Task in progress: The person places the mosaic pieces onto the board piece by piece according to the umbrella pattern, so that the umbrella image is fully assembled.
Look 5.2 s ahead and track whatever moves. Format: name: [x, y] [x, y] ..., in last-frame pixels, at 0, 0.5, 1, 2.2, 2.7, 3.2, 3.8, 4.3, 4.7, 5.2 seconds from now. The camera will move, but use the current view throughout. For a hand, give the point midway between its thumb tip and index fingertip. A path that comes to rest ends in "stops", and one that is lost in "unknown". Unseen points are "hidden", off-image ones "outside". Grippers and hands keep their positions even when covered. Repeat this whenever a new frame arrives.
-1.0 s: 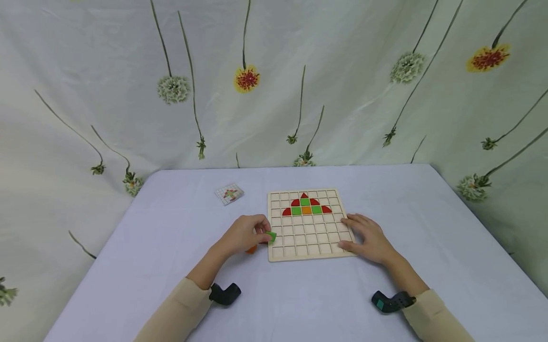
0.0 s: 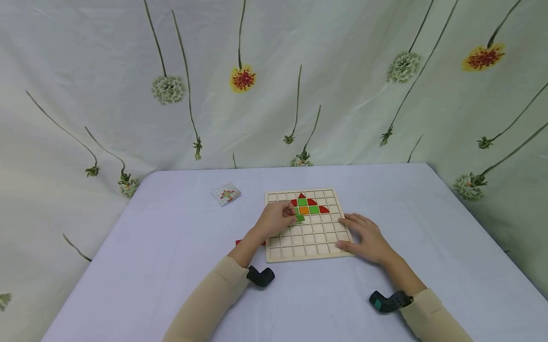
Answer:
orange square tile: [248, 250] [248, 250] [248, 250] [248, 250] [248, 250] [248, 250] [248, 250] [249, 248] [250, 246] [256, 240]
left hand: [286, 217] [293, 216] [295, 216] [281, 221] [261, 230] [243, 240] [235, 247] [237, 248] [238, 247] [244, 241]

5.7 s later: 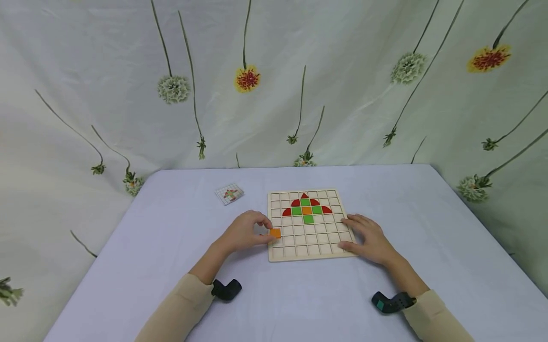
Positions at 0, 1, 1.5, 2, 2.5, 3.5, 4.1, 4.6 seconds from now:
orange square tile: [275, 233] [305, 229] [311, 228] stops
left hand: [263, 235] [292, 230] [297, 229] [297, 229] [297, 229] [256, 234] [253, 240] [251, 238]

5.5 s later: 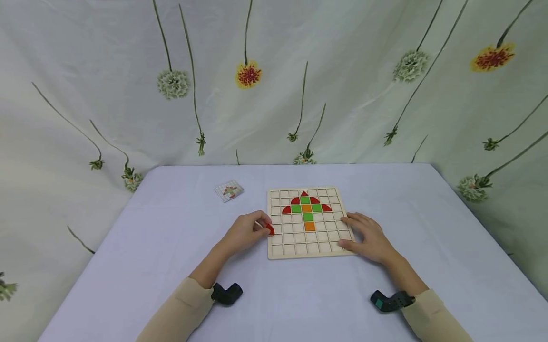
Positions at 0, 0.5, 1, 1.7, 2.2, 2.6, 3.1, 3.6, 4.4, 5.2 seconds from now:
red quarter-circle tile: [271, 230] [290, 229] [303, 233] [309, 235] stops
left hand: [260, 228] [281, 227] [295, 228] [302, 230] [303, 233] [304, 236] [303, 235] [279, 235] [238, 237] [230, 242]

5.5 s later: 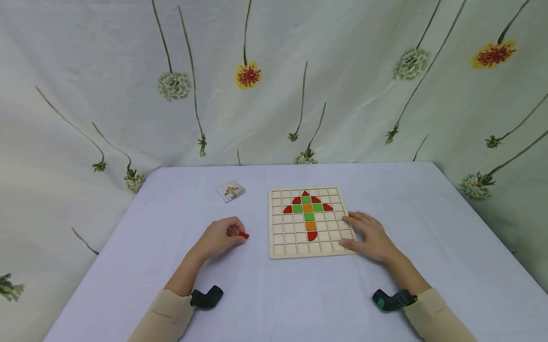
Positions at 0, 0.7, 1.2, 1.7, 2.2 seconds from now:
red quarter-circle tile: [243, 235] [272, 230] [291, 234] [299, 236] [302, 237]
left hand: [234, 237] [265, 232] [283, 233] [292, 232] [295, 233]

